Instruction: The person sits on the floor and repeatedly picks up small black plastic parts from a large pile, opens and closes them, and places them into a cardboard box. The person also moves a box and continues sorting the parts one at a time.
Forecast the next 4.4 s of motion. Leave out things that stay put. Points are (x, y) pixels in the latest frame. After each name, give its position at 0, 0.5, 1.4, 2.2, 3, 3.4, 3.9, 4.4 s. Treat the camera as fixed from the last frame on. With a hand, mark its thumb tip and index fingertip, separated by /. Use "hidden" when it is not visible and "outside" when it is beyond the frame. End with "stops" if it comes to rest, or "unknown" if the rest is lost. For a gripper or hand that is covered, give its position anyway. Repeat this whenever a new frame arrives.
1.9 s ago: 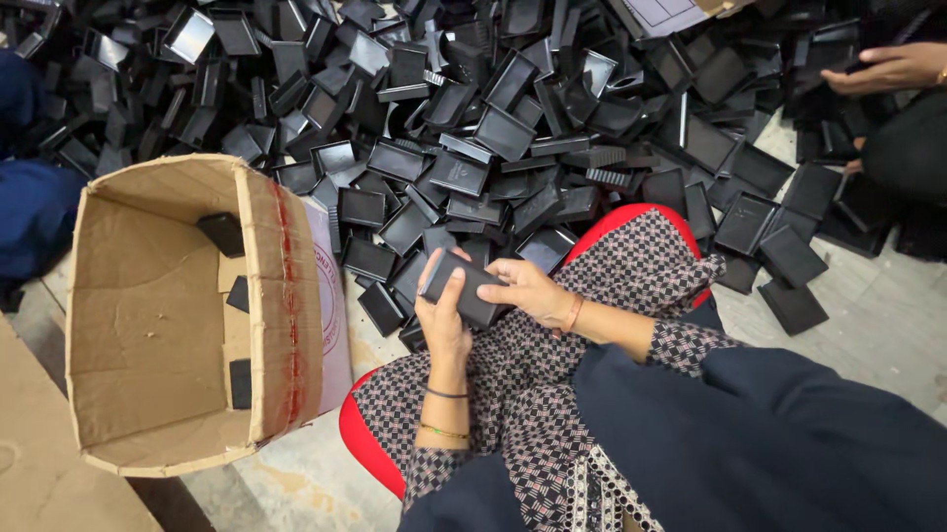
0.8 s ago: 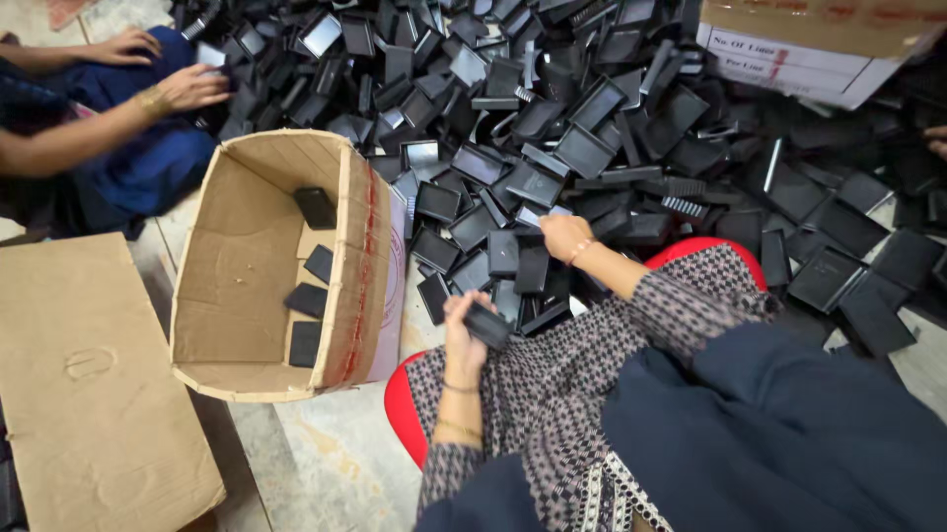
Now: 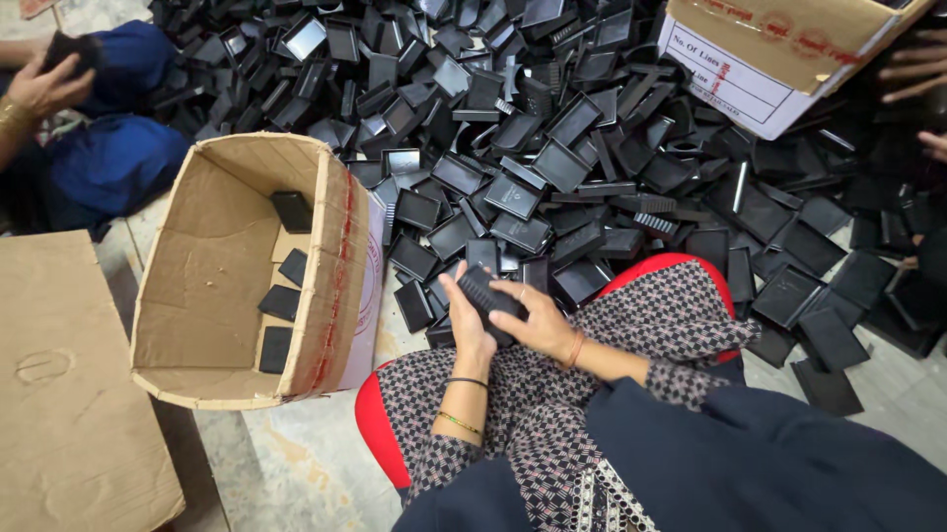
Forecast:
black plastic case: (488, 303) (505, 320) (508, 299) (448, 317) (501, 294) (483, 310) (248, 265) (298, 264)
ribbed black plastic case half: (491, 294) (507, 310) (544, 247) hidden hidden hidden hidden hidden
left hand: (438, 280)/(466, 264) (468, 286)/(477, 300) (496, 289)/(497, 275) (437, 294)/(429, 291) (453, 261)/(484, 250) (426, 280)/(464, 272) (278, 250)/(233, 278) (463, 278)/(464, 265)
right hand: (499, 317)/(497, 285) (513, 344)/(514, 320) (556, 248)/(546, 245) (508, 278)/(505, 248) (509, 294)/(510, 256) (501, 347)/(495, 296) (507, 213)/(500, 186) (509, 272)/(510, 279)

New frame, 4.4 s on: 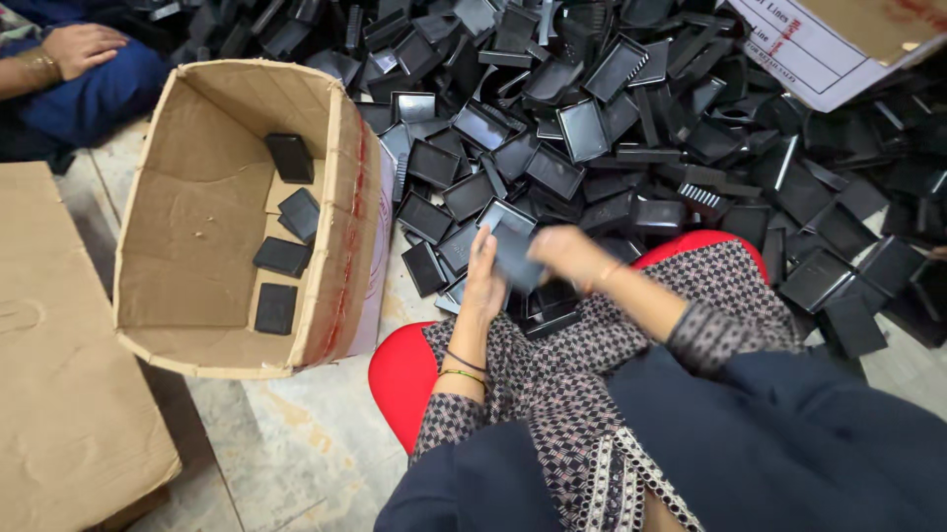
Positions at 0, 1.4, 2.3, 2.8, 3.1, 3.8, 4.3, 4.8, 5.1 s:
black plastic case: (516, 259) (486, 273) (281, 251) stops
black plastic case: hidden hidden (414, 250) (457, 266) (497, 283) (509, 261) stops
left hand: (476, 241)/(476, 227) (428, 246)/(464, 233) (435, 233)/(405, 227) (435, 242)/(438, 233) (483, 240)/(491, 234) (458, 230)/(486, 219) (454, 237)/(485, 221) stops
right hand: (529, 238)/(529, 245) (508, 316)/(502, 271) (545, 180)/(554, 185) (529, 202)/(540, 182) (529, 219)/(522, 215) (518, 284)/(514, 244) (521, 284)/(515, 244) (528, 279)/(522, 242) (527, 287)/(521, 250)

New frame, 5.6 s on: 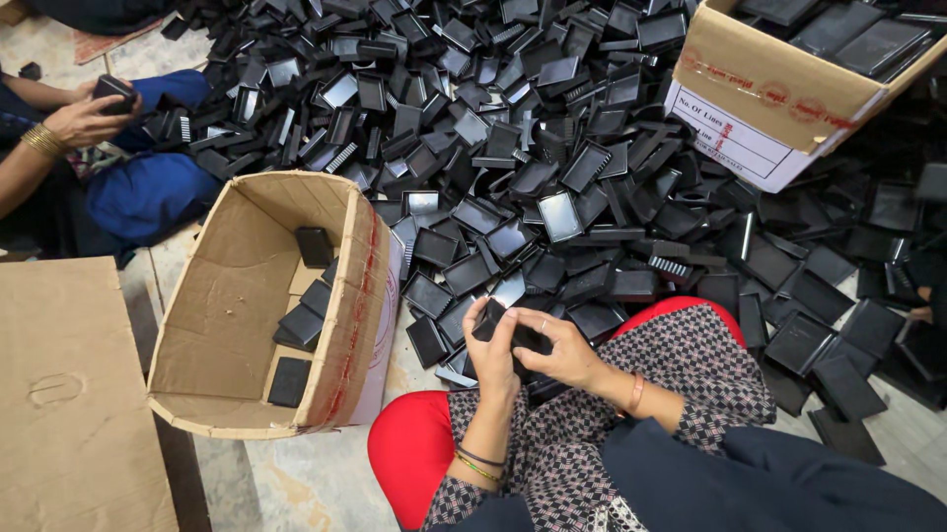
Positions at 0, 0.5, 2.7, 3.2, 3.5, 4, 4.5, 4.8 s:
black plastic case: (511, 330) (510, 331) (262, 334) stops
black plastic case: hidden hidden hidden (443, 355) (464, 348) (475, 361) (467, 376) (511, 329)
left hand: (504, 315)/(484, 301) (505, 312)/(483, 301) (429, 319)/(439, 326) (409, 327)/(408, 333) (429, 309)/(444, 311) (438, 328)/(451, 334) (449, 346)/(454, 342) (499, 329)/(495, 323)
right hand: (518, 354)/(512, 316) (517, 361)/(514, 320) (526, 324)/(529, 316) (484, 330)/(455, 316) (522, 306)/(516, 283) (481, 309)/(483, 276) (477, 281)/(479, 265) (522, 339)/(517, 320)

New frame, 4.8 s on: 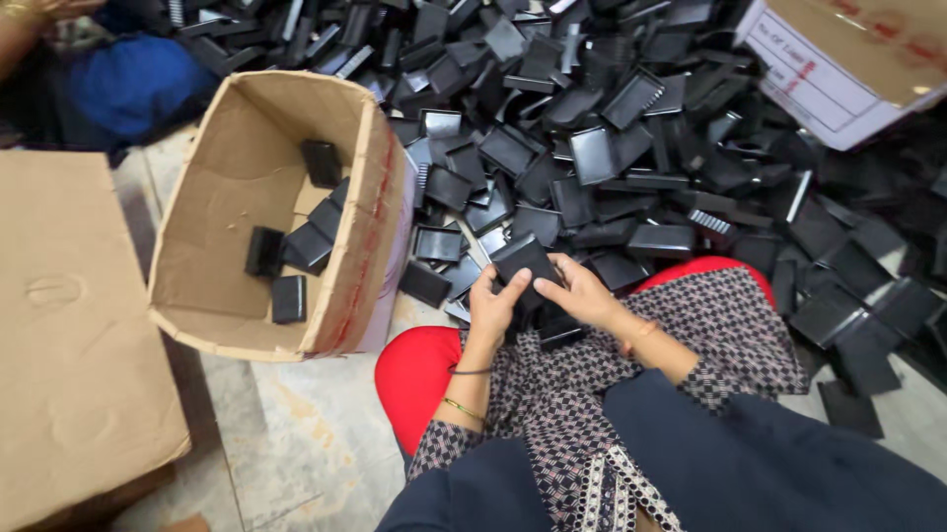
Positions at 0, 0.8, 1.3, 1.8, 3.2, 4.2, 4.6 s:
black plastic case: (525, 270) (306, 279) (306, 279) (306, 279) hidden hidden hidden
black plastic case: hidden (486, 292) (495, 285) (557, 273) (437, 268) (320, 300) (320, 300)
black plastic case: hidden hidden hidden hidden hidden (498, 293) (530, 306)
left hand: (513, 270)/(509, 262) (439, 244)/(458, 250) (478, 238)/(483, 239) (540, 263)/(544, 252) (456, 264)/(418, 272) (491, 268)/(478, 251) (517, 274)/(511, 263)
right hand: (537, 282)/(533, 262) (560, 194)/(571, 167) (607, 140)/(607, 118) (582, 223)/(578, 234) (552, 296)/(553, 272) (567, 149)/(575, 133) (557, 113)/(582, 77)

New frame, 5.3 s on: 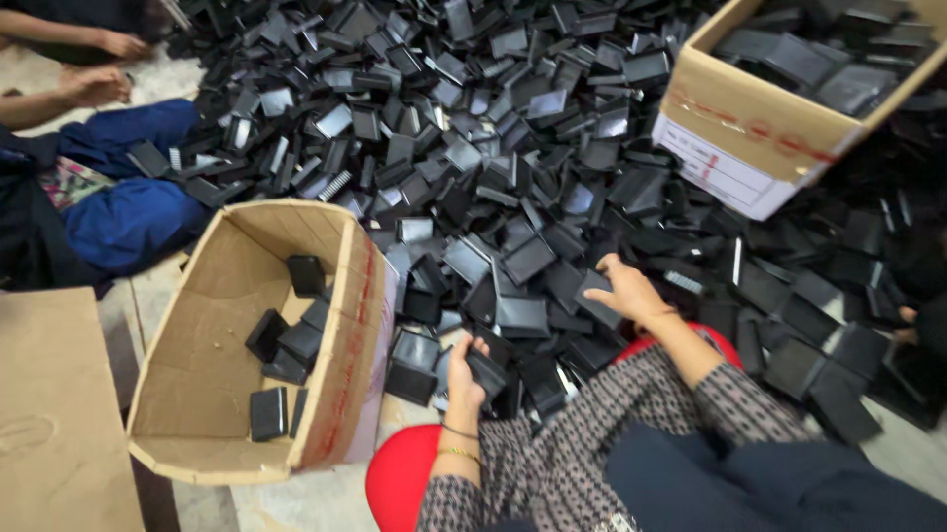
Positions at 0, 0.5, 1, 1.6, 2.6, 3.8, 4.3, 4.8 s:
black plastic case: (485, 369) (475, 379) (511, 357) (496, 387) (298, 352) (298, 352) hidden hidden
ribbed black plastic case: hidden hidden hidden hidden (478, 373) (491, 360) (258, 343) (302, 355)
left hand: (462, 328)/(469, 332) (419, 345)/(460, 337) (458, 330)/(490, 321) (482, 363)/(453, 369) (452, 345)/(453, 338) (451, 340)/(474, 336) (310, 334)/(257, 359) (501, 339)/(485, 331)
right hand: (586, 290)/(602, 262) (589, 322)/(599, 286) (511, 373)/(506, 342) (526, 405)/(519, 377) (509, 261)/(513, 249) (520, 392)/(515, 352) (544, 292)/(558, 264) (543, 364)/(543, 343)

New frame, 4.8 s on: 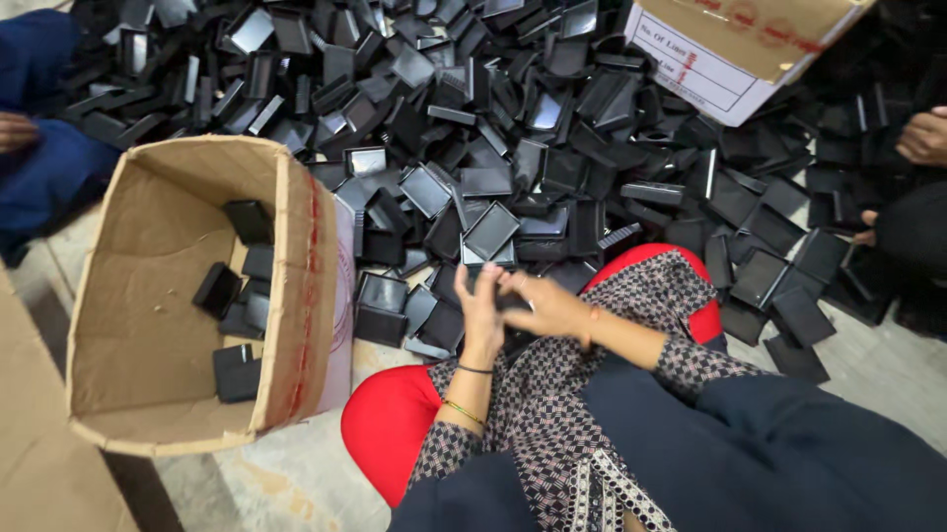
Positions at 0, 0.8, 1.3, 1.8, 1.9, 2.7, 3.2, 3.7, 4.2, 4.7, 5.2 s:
ribbed black plastic case: (509, 300) (497, 281) (454, 306) (237, 294) (218, 285) (240, 325) (240, 325) (240, 325) (240, 325) hidden hidden
ribbed black plastic case: hidden hidden hidden hidden hidden (431, 325) (471, 289) (455, 316) (188, 320) (243, 347) (243, 347)
ribbed black plastic case half: hidden hidden hidden hidden hidden hidden hidden hidden (541, 240) (453, 299) (372, 348)
left hand: (469, 272)/(453, 265) (464, 255)/(477, 254) (395, 291)/(433, 273) (265, 281)/(234, 315) (255, 269)/(198, 298) (374, 301)/(410, 276) (412, 275)/(439, 247) (450, 303)/(433, 276) (260, 310)/(302, 308) (406, 297)/(393, 273) (357, 331)/(338, 318)
right hand: (513, 294)/(512, 273) (506, 305)/(509, 275) (481, 351)/(468, 306) (543, 237)/(560, 225) (555, 219)/(576, 213) (538, 224)/(545, 204) (485, 310)/(483, 276) (482, 326)/(472, 310) (566, 238)/(559, 226) (481, 299)/(485, 304) (431, 322)/(435, 315)

